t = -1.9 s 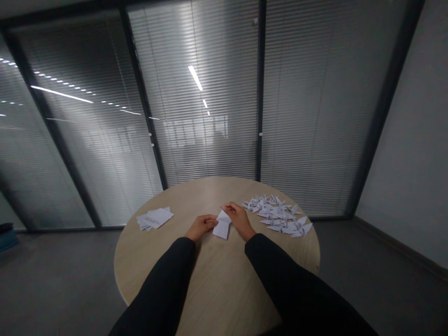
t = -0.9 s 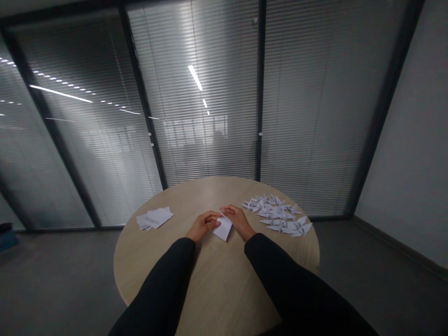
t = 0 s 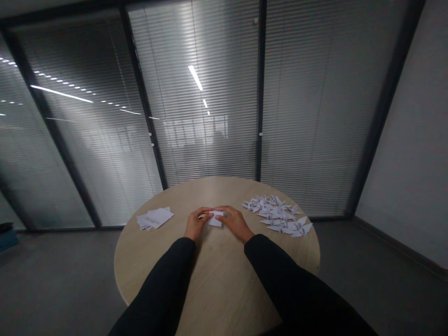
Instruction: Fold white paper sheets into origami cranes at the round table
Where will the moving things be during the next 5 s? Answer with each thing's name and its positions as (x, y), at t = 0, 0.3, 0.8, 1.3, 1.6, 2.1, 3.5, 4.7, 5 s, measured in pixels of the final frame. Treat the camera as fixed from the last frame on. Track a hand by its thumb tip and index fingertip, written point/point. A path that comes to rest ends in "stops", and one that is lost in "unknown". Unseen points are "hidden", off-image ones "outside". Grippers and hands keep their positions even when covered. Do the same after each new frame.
left hand: (213, 213)/(213, 211) (212, 212)/(213, 211) (212, 213)/(211, 214) (213, 214)/(212, 215) (215, 214)/(215, 214) (218, 222)/(218, 222) (214, 213)/(214, 214) (209, 209)/(214, 205) (213, 215)/(215, 207)

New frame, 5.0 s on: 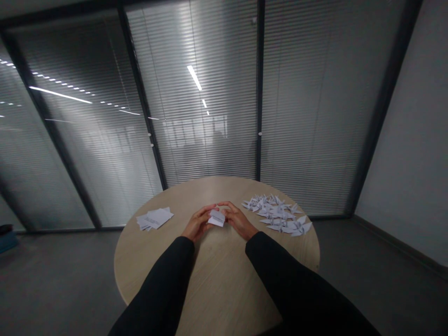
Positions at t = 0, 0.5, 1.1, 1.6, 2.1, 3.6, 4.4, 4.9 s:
left hand: (213, 215)/(215, 206) (211, 210)/(210, 211) (211, 211)/(210, 209) (221, 219)/(219, 213) (212, 214)/(210, 210) (216, 217)/(215, 218) (214, 216)/(215, 217) (211, 214)/(211, 215)
right hand: (221, 211)/(218, 206) (218, 213)/(216, 218) (216, 218)/(217, 221) (217, 219)/(217, 222) (220, 213)/(222, 215) (219, 215)/(218, 210) (221, 212)/(220, 214) (225, 209)/(223, 210)

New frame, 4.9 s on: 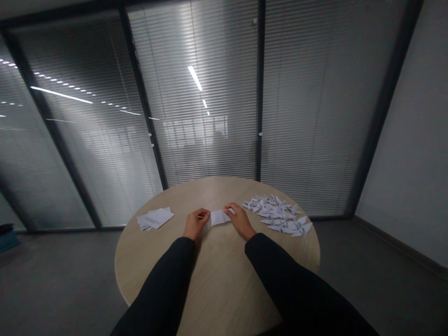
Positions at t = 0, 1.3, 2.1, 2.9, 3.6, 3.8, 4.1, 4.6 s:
white paper sheet with printed text: (219, 217) (217, 216) (215, 218) (212, 220) (210, 222) stops
left hand: (211, 214)/(211, 215) (211, 212)/(211, 217) (210, 210)/(211, 212) (205, 209)/(207, 215) (204, 207)/(205, 215) (204, 206)/(206, 214) (208, 210)/(206, 213) (211, 212)/(209, 213)
right hand: (225, 209)/(224, 211) (223, 208)/(220, 213) (221, 215)/(218, 206) (221, 217)/(213, 214) (221, 218)/(212, 218) (221, 218)/(212, 218) (222, 220)/(211, 220) (216, 220)/(217, 224)

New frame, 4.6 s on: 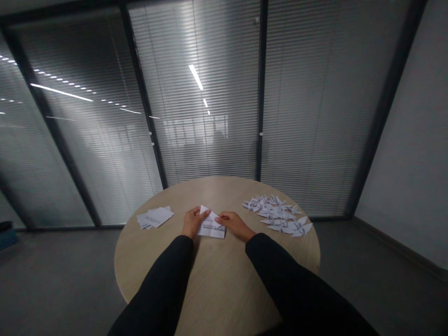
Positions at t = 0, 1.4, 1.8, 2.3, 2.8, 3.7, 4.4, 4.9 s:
left hand: (211, 211)/(208, 213) (208, 208)/(210, 211) (209, 208)/(210, 211) (204, 205)/(207, 211) (202, 205)/(205, 214) (213, 212)/(211, 218) (201, 209)/(210, 214) (214, 215)/(211, 214)

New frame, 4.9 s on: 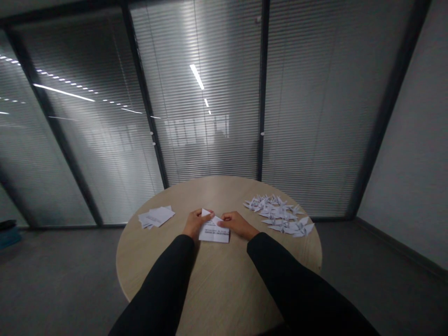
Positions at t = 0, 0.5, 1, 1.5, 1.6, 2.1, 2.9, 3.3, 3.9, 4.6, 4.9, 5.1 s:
white paper sheet with printed text: (214, 229) (214, 231) (215, 232) (216, 232) (215, 231) (202, 218) (219, 221) (223, 225) (212, 212) (218, 212) stops
left hand: (215, 215)/(212, 213) (217, 216)/(211, 210) (219, 219)/(213, 213) (219, 217)/(211, 209) (217, 215)/(208, 208) (200, 206)/(193, 205) (212, 211)/(209, 210) (221, 220)/(219, 224) (209, 210)/(208, 212) (218, 216)/(219, 215) (219, 218)/(222, 216) (221, 221)/(222, 218)
right hand: (217, 224)/(221, 227) (216, 221)/(217, 224) (218, 224)/(218, 225) (219, 221)/(220, 225) (219, 220)/(220, 224) (227, 216)/(227, 220) (222, 212)/(223, 214) (221, 214)/(223, 212) (220, 221)/(216, 219) (220, 216)/(224, 213) (220, 217)/(226, 206) (220, 217)/(225, 200)

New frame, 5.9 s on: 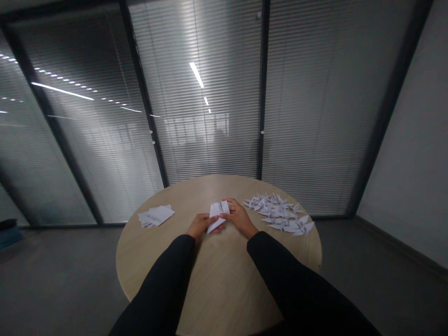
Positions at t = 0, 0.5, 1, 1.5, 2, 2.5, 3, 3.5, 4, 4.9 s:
left hand: (220, 218)/(221, 219) (221, 218)/(222, 221) (223, 224)/(222, 223) (210, 208)/(206, 208) (202, 202)/(203, 208) (198, 201)/(200, 213) (204, 202)/(206, 212) (207, 204)/(208, 213) (213, 207)/(213, 216) (219, 213)/(219, 218)
right hand: (220, 216)/(223, 202) (220, 216)/(222, 205) (222, 214)/(225, 203) (221, 214)/(224, 205) (219, 219)/(221, 210) (216, 223)/(217, 214) (218, 220)/(220, 211) (216, 219)/(218, 211) (219, 216)/(221, 209) (221, 212)/(225, 206)

